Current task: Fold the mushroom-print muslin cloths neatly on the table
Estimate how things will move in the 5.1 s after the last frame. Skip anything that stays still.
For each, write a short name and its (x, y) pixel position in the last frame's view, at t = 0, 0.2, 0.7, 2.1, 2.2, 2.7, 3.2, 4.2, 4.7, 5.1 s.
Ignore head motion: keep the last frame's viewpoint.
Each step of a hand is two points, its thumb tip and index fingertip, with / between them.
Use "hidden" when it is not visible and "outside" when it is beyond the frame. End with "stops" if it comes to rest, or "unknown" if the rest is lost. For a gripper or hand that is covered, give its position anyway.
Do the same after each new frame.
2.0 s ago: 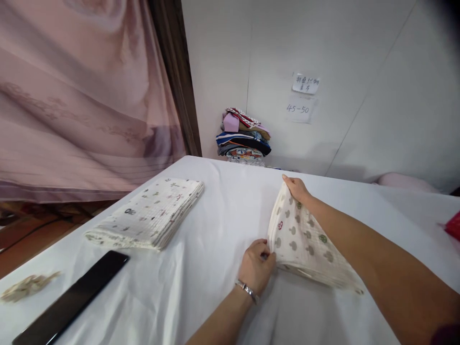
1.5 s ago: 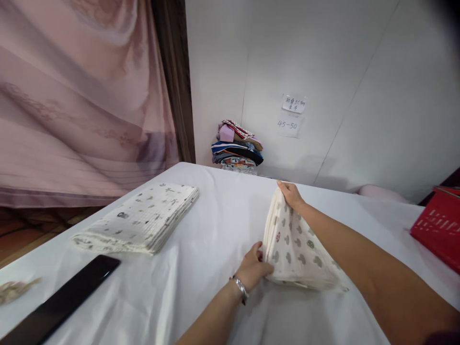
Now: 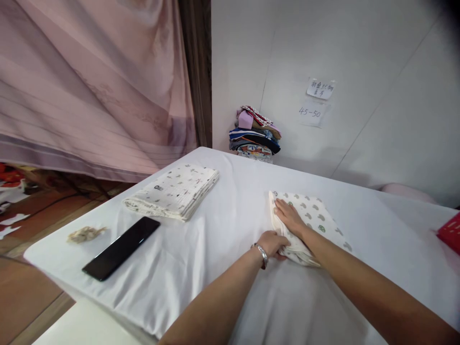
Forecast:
cream mushroom-print muslin cloth: (307, 227) (305, 226) (308, 229) (324, 243) (323, 243) (326, 241) (326, 243) (318, 242) (319, 239) (308, 233)
left hand: (290, 244)/(286, 241) (292, 241)/(288, 246) (290, 251)/(287, 256) (337, 294)/(334, 304) (311, 264)/(311, 273) (280, 216)/(278, 208) (278, 215)/(281, 214) (274, 214)/(275, 207) (270, 220)/(270, 217) (264, 227)/(262, 224)
right hand: (276, 206)/(274, 199) (279, 206)/(275, 201) (280, 222)/(275, 213) (354, 236)/(353, 225) (352, 236)/(353, 224) (314, 243)/(310, 226) (307, 219)/(305, 208) (323, 212)/(326, 205) (340, 226)/(346, 221) (331, 219)/(329, 210)

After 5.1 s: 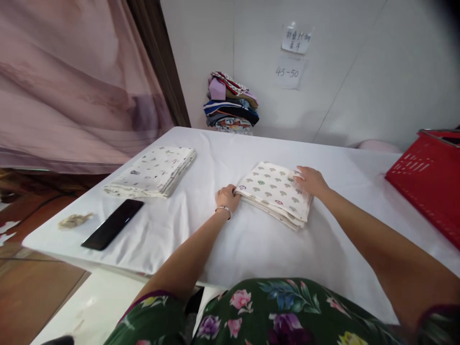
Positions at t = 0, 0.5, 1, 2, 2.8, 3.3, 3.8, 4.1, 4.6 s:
left hand: (238, 193)/(237, 190) (260, 201)/(268, 196) (266, 206)/(271, 201) (270, 205)/(273, 205) (258, 202)/(262, 195) (245, 198)/(259, 191) (240, 195)/(242, 182) stops
right hand: (294, 177)/(295, 170) (299, 217)/(293, 215) (299, 220)/(292, 218) (300, 221)/(292, 218) (296, 217)/(287, 213) (300, 217)/(286, 208) (277, 211)/(274, 201) (277, 212)/(273, 201) (254, 199)/(247, 187)

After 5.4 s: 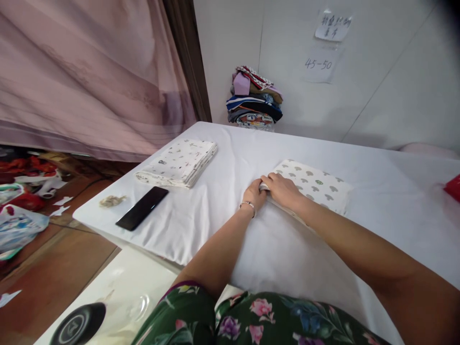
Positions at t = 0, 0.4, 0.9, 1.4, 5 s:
right hand: (271, 189)/(263, 181) (273, 185)/(266, 184) (275, 187)/(264, 186) (270, 190)/(259, 182) (275, 198)/(261, 188)

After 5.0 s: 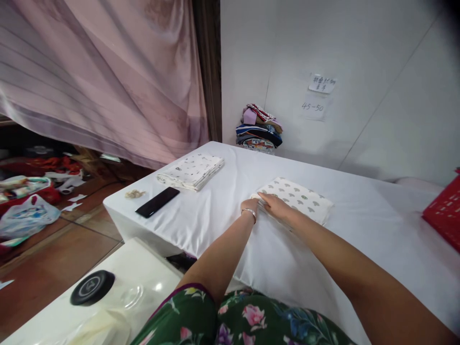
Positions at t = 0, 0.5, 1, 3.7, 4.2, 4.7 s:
right hand: (266, 206)/(256, 196) (272, 213)/(261, 197) (272, 209)/(262, 198) (289, 219)/(281, 209) (291, 228)/(279, 215) (296, 234)/(289, 216)

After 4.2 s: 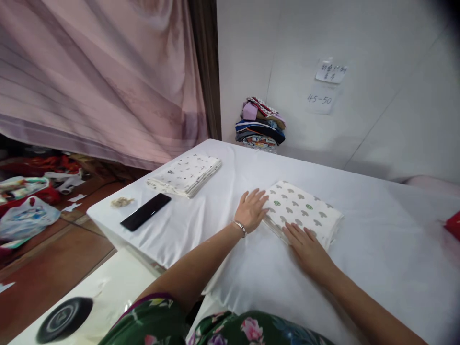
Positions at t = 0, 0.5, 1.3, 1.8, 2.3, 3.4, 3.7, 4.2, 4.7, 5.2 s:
cream mushroom-print muslin cloth: (300, 212) (296, 211) (283, 206) stops
left hand: (264, 210)/(267, 199) (263, 208)/(266, 204) (265, 175)/(264, 169) (273, 217)/(277, 208) (274, 228)/(276, 225) (273, 225)/(271, 227) (271, 224)/(271, 225) (270, 226)/(274, 226) (271, 228)/(275, 230) (272, 228)/(274, 230)
right hand: (294, 243)/(281, 228) (300, 253)/(292, 232) (317, 222)/(320, 212) (313, 231)/(318, 215) (304, 236)/(297, 236) (303, 237)/(296, 236) (302, 237)/(296, 235) (303, 235)/(297, 236) (302, 239)/(296, 237) (301, 239)/(295, 238)

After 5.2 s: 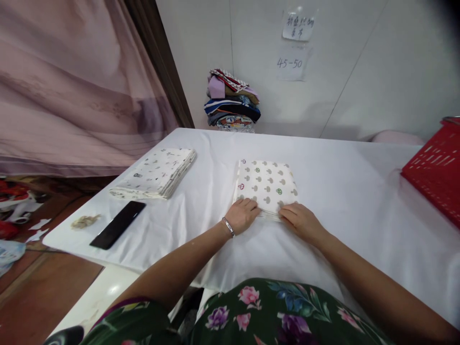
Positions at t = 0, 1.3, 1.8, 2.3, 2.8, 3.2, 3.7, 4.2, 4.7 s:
cream mushroom-print muslin cloth: (265, 188) (264, 190) (266, 190) (268, 193) (268, 193) (266, 193) (266, 193) (281, 192) (278, 194)
left hand: (256, 212)/(258, 212) (251, 213)/(252, 214) (260, 195)/(254, 182) unknown
right hand: (283, 216)/(279, 215) (284, 219)/(273, 216) (284, 221)/(273, 216) (271, 179)/(271, 168) (269, 177)/(272, 168) (271, 173)/(275, 166) (287, 191)/(296, 181) (308, 184)/(308, 177) (279, 196)/(277, 183)

